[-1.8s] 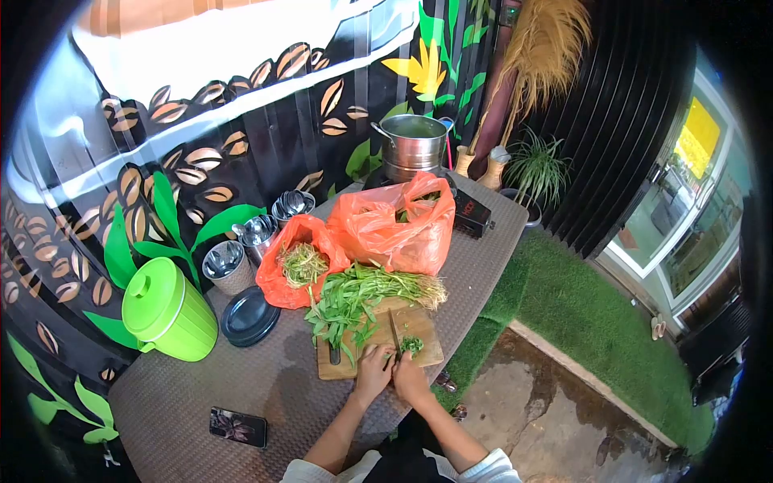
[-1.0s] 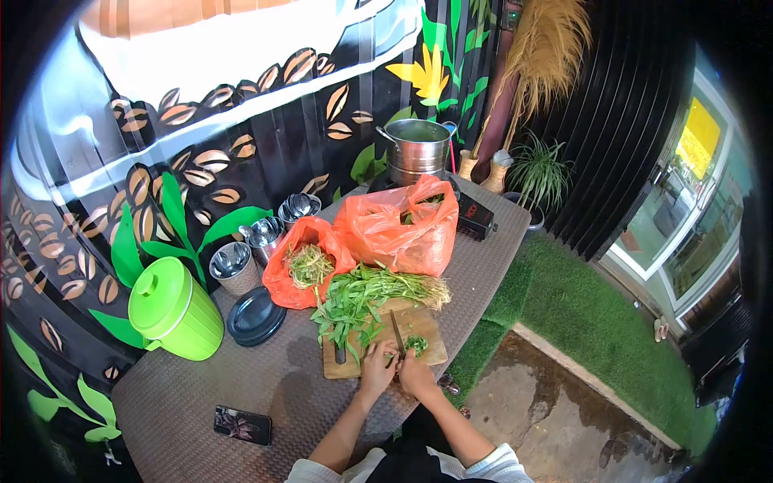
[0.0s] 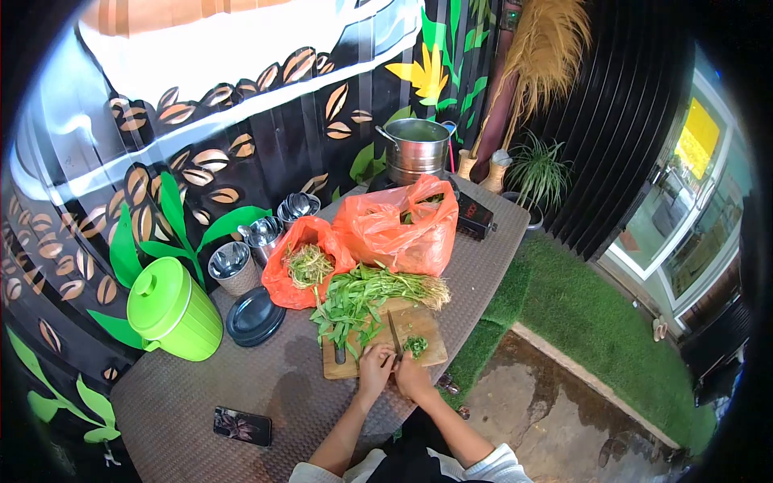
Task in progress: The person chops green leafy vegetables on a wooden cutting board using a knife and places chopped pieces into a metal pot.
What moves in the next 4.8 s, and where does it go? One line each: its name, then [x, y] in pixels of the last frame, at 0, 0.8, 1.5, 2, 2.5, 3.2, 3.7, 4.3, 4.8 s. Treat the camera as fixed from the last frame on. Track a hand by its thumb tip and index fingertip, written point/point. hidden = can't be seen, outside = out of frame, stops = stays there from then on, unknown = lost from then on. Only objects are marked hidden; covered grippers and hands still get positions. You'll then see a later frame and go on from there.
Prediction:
small bunch of green leaves: hidden hidden hidden [366, 331] [367, 333] [358, 346] [397, 352] [393, 357] [391, 359]
left hand: [393, 355]/[391, 348] [397, 354]/[394, 347] [393, 354]/[393, 350] [358, 331]/[363, 326] [366, 325]/[365, 320] [354, 335]/[354, 331] [398, 352]/[399, 349] stops
right hand: [395, 364]/[406, 360] [399, 362]/[411, 355] [397, 364]/[410, 360] [401, 363]/[414, 357] [402, 363]/[416, 358] [407, 362]/[418, 358] [411, 361]/[421, 359] [406, 367]/[418, 363] [404, 367]/[415, 363]

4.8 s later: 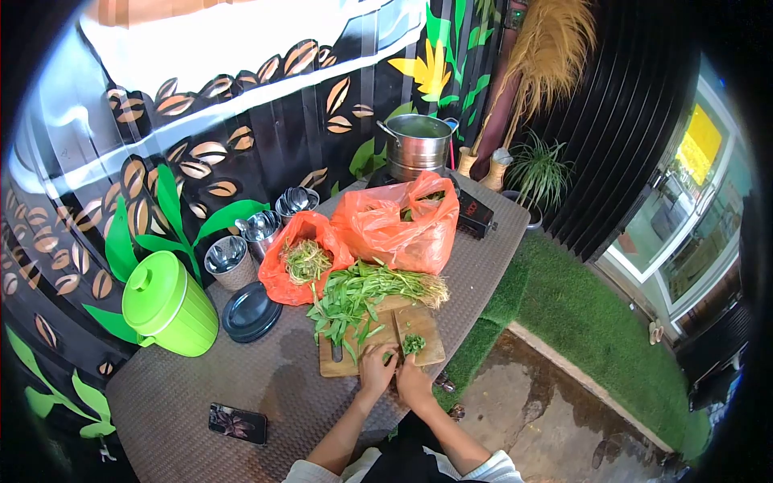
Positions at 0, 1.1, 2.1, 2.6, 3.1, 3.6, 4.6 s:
left hand: [396, 355]/[395, 350] [396, 357]/[394, 352] [393, 358]/[390, 349] [387, 359]/[386, 352] [394, 357]/[394, 353] [391, 355]/[390, 348] [365, 335]/[362, 327]

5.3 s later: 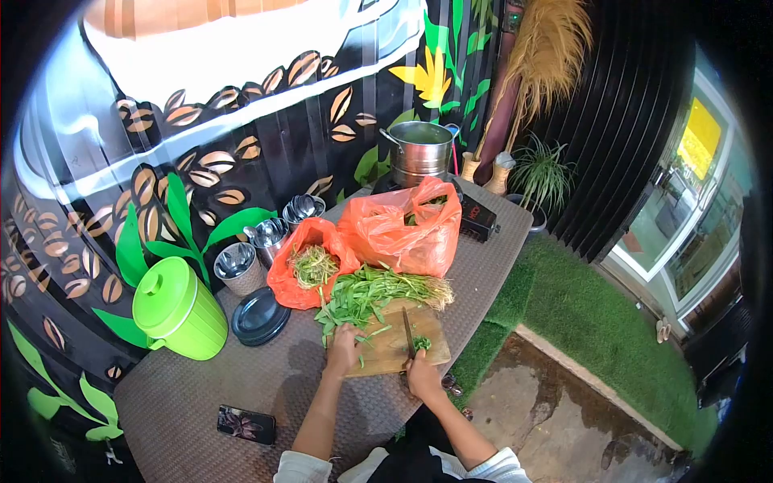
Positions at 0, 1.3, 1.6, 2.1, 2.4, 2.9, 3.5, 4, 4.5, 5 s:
small bunch of green leaves: [361, 339] [402, 354] [404, 355] [403, 357] [402, 357] [404, 358] [400, 357] stops
left hand: [360, 341]/[362, 334] [399, 352]/[399, 350] stops

